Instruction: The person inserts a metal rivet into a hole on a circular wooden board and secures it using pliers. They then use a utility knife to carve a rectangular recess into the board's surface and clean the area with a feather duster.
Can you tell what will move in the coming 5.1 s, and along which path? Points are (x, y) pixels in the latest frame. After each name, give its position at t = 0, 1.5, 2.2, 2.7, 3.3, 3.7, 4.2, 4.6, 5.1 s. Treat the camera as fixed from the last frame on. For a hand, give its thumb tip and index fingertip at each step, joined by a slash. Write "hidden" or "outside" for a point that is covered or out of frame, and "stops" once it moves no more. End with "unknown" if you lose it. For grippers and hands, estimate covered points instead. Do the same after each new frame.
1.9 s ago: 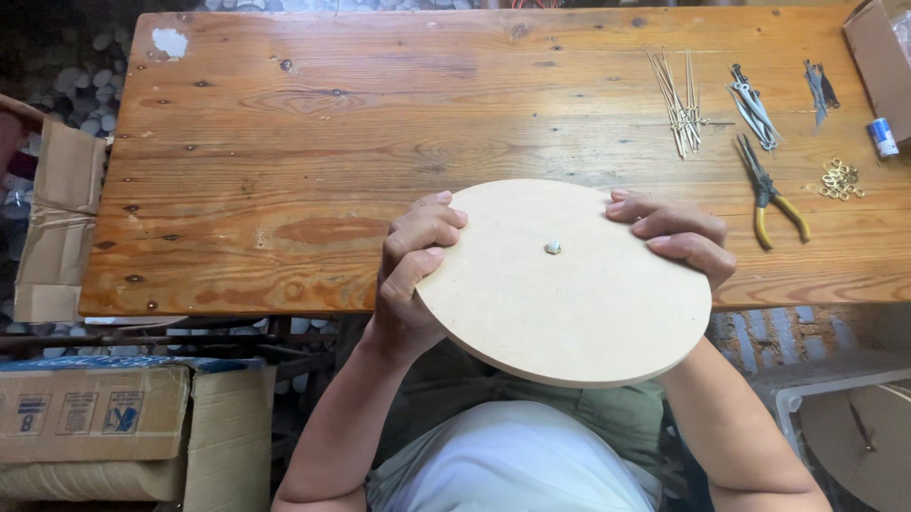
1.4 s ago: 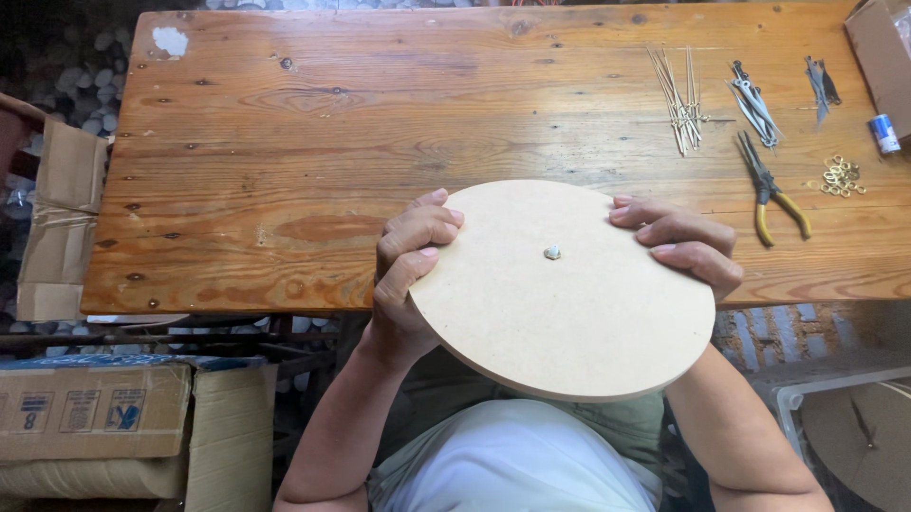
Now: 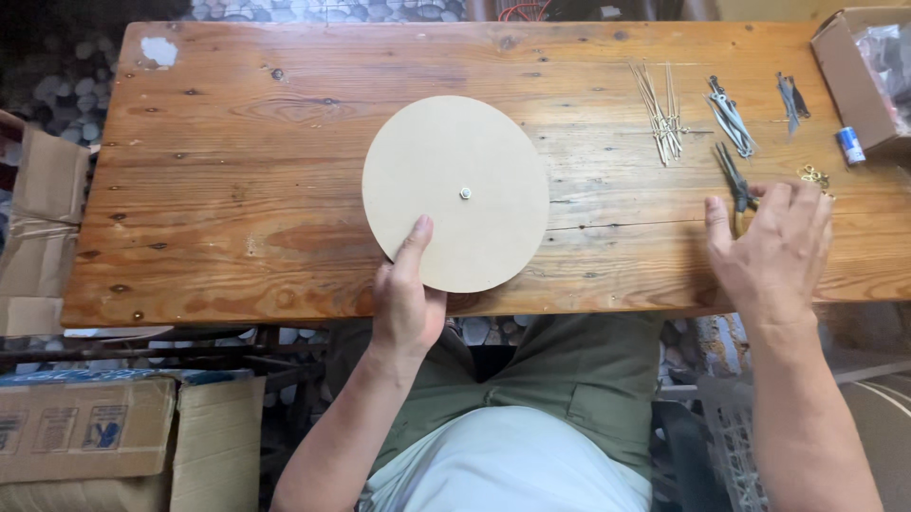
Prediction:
round wooden board: (455, 193) (513, 243) (520, 246) (522, 246) (526, 245) (528, 246) (520, 239) (512, 222) (499, 204)
yellow-handled pliers: (740, 191) (740, 242) (610, 254) (596, 261) (582, 264) (577, 264) (569, 258) (555, 247) (544, 239)
small brass nut: (464, 193) (518, 242) (532, 251) (539, 254) (540, 257) (540, 259) (532, 248) (526, 233) (518, 217)
left hand: (427, 231)/(424, 206) (455, 264)/(473, 243) (466, 273)/(480, 248) (472, 285)/(479, 260) (457, 284)/(470, 268) (465, 335)/(447, 292) (489, 327)/(446, 293) (497, 319)/(462, 298) (496, 314)/(479, 304)
right hand: (718, 208)/(761, 199) (740, 266)/(754, 281) (633, 290)/(657, 278) (623, 288)/(644, 286) (625, 282)/(597, 261) (614, 286)/(593, 260) (604, 282)/(586, 254) (595, 271)/(577, 244) (575, 270)/(567, 240)

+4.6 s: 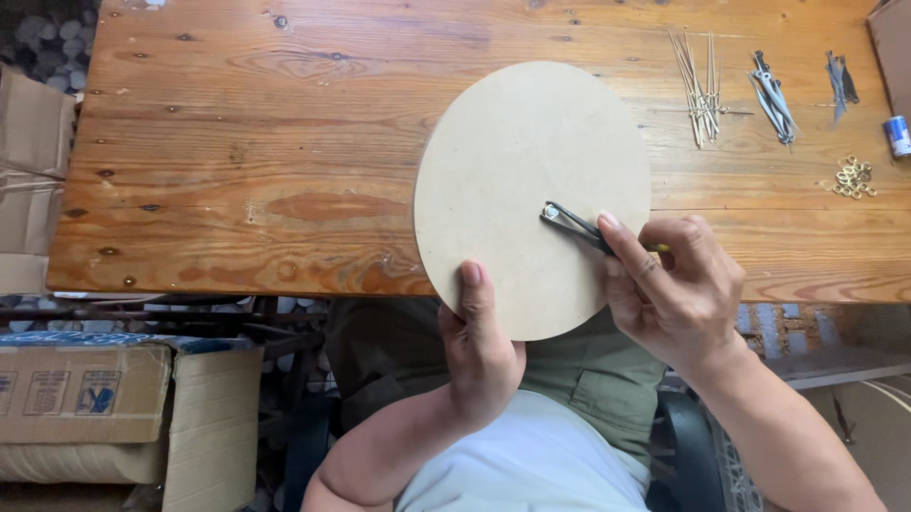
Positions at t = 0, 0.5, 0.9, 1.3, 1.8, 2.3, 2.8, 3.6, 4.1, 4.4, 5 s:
round wooden board: (532, 201) (518, 180) (501, 157) (530, 173) (521, 175) (456, 171) (455, 180) (455, 159) (461, 165) (464, 190) (475, 219)
yellow-handled pliers: (587, 232) (574, 222) (632, 208) (642, 206) (645, 192) (641, 188) (639, 195) stops
small brass nut: (549, 213) (543, 196) (567, 166) (556, 347) hidden hidden hidden hidden hidden hidden hidden
left hand: (508, 303)/(475, 280) (508, 297)/(491, 286) (465, 256)/(450, 238) (439, 235)/(455, 196) (448, 209)/(461, 180) (391, 189)/(411, 158) (385, 184)/(407, 157) (388, 183)/(413, 155) (388, 182)/(415, 155) (388, 185)/(416, 166) (390, 192)/(426, 186)
right hand: (624, 260)/(607, 229) (601, 257)/(596, 224) (640, 239)/(679, 252) (649, 235)/(695, 239) (657, 219)/(671, 231) (636, 200)/(674, 216) (513, 361)/(512, 349) (491, 385)/(492, 377) (492, 412)/(493, 404) (502, 400)/(490, 404) (509, 378)/(500, 390)

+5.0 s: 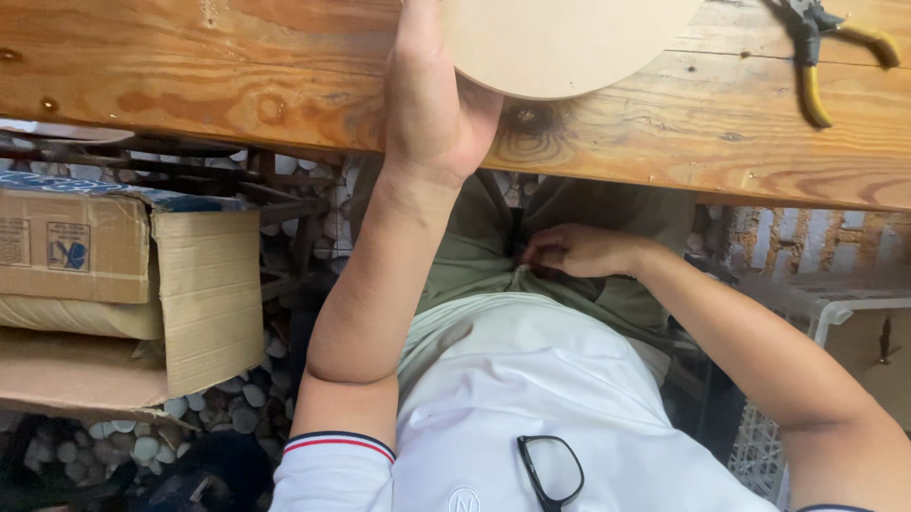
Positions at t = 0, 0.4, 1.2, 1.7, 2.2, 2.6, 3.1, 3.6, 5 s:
round wooden board: (562, 31) (561, 22) (561, 14) (571, 30) (564, 38) (568, 39) outside outside outside
left hand: outside outside outside outside outside outside outside (540, 74)/(557, 59) (520, 111)/(513, 81)
right hand: (538, 263)/(526, 275) (534, 287)/(521, 276) (485, 244)/(500, 253) (496, 278)/(512, 273) (525, 261)/(522, 232) (537, 316)/(505, 302) (545, 311)/(534, 294) (649, 21)/outside outside

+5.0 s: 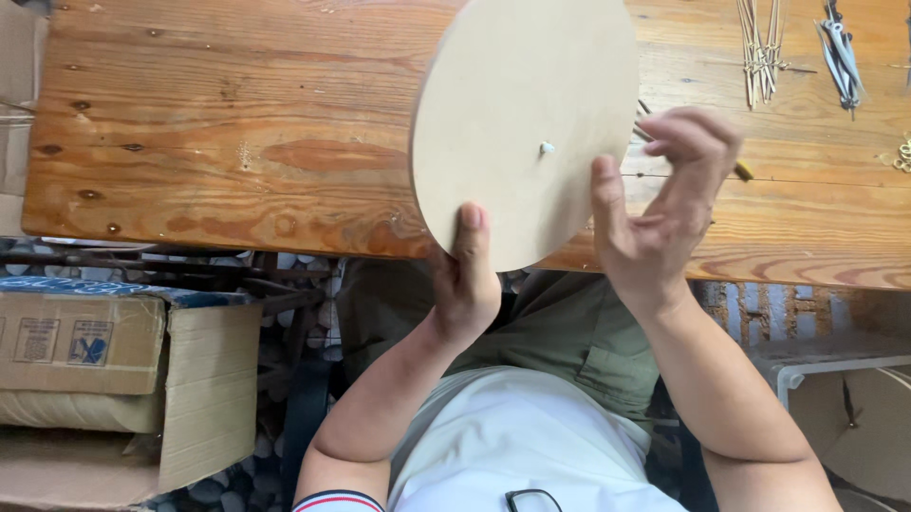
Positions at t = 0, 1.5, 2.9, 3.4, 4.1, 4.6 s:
round wooden board: (524, 128) (536, 138) (650, 61) (646, 54) (638, 60) (610, 72)
black clock movement: hidden hidden (524, 120) (497, 109) (519, 147) hidden
left hand: (480, 229)/(472, 209) (488, 182)/(496, 113) (493, 136)/(501, 94) (483, 132)/(459, 102) (516, 181)/(513, 142) (542, 103)/(530, 53)
right hand: (605, 165)/(644, 136) (616, 140)/(598, 142) (732, 92)/(706, 80) (732, 73)/(723, 58) (737, 89)/(730, 63) (706, 97)/(704, 63)

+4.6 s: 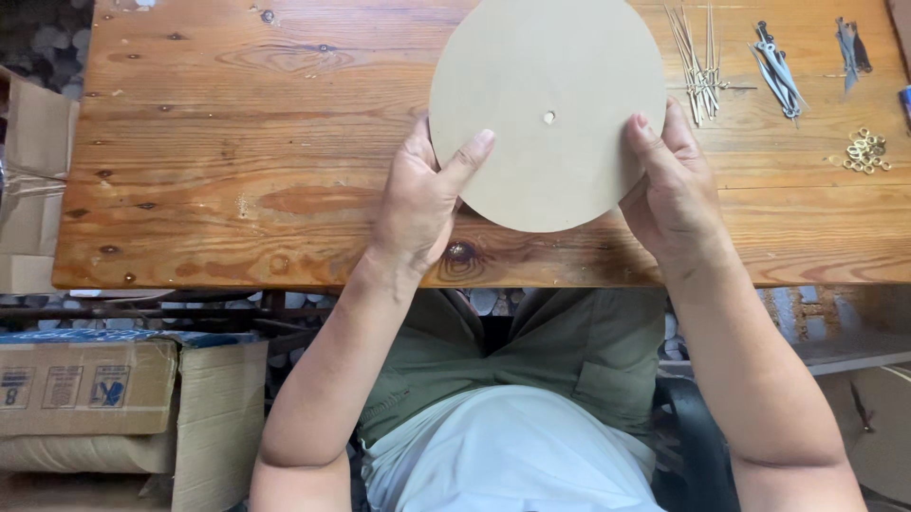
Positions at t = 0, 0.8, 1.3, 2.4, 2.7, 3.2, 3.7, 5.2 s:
round wooden board: (548, 111) (538, 133) (399, 190) outside outside outside outside (50, 480)
cardboard box with blue print: (131, 422) (131, 422) (131, 422) (131, 422) (131, 422) outside outside outside
left hand: (486, 143)/(476, 102) (469, 160)/(474, 148) (290, 300)/(303, 272) outside outside outside outside (127, 449)/(123, 448)
right hand: (638, 125)/(635, 95) (596, 133)/(598, 114) (445, 216)/(433, 143) outside (106, 511)/(103, 510) (118, 454)/(75, 439) (114, 442)/(108, 429) (124, 424)/(125, 423)

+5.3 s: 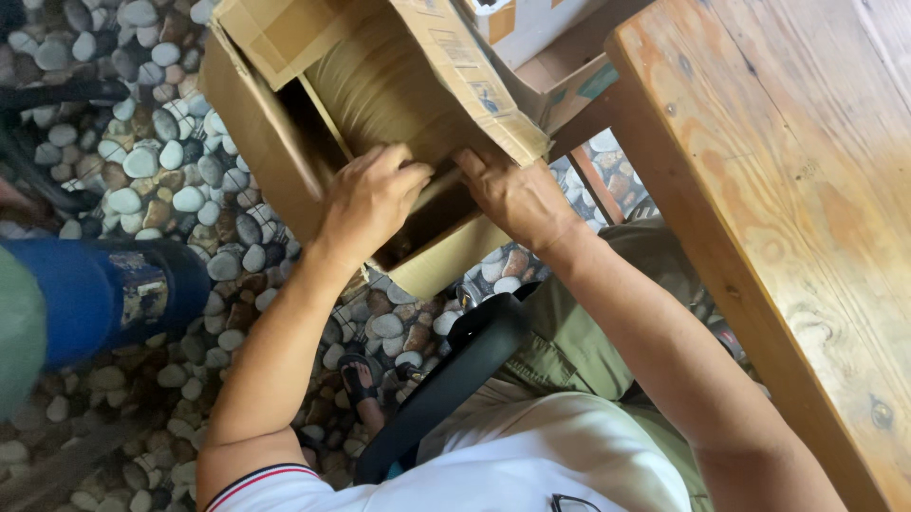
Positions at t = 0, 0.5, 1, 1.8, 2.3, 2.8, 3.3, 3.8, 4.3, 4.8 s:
round wooden board: (441, 179) (428, 171) (728, 241) outside outside outside outside outside outside outside
black clock movement: (901, 369) (901, 369) (901, 369) (901, 369) (901, 369) (901, 369) (901, 369) (901, 369) outside outside
left hand: (427, 190)/(427, 188) (430, 198)/(420, 169) (595, 229)/(560, 178) outside outside outside outside outside outside outside
right hand: (469, 172)/(461, 168) (466, 166)/(468, 158) outside unknown

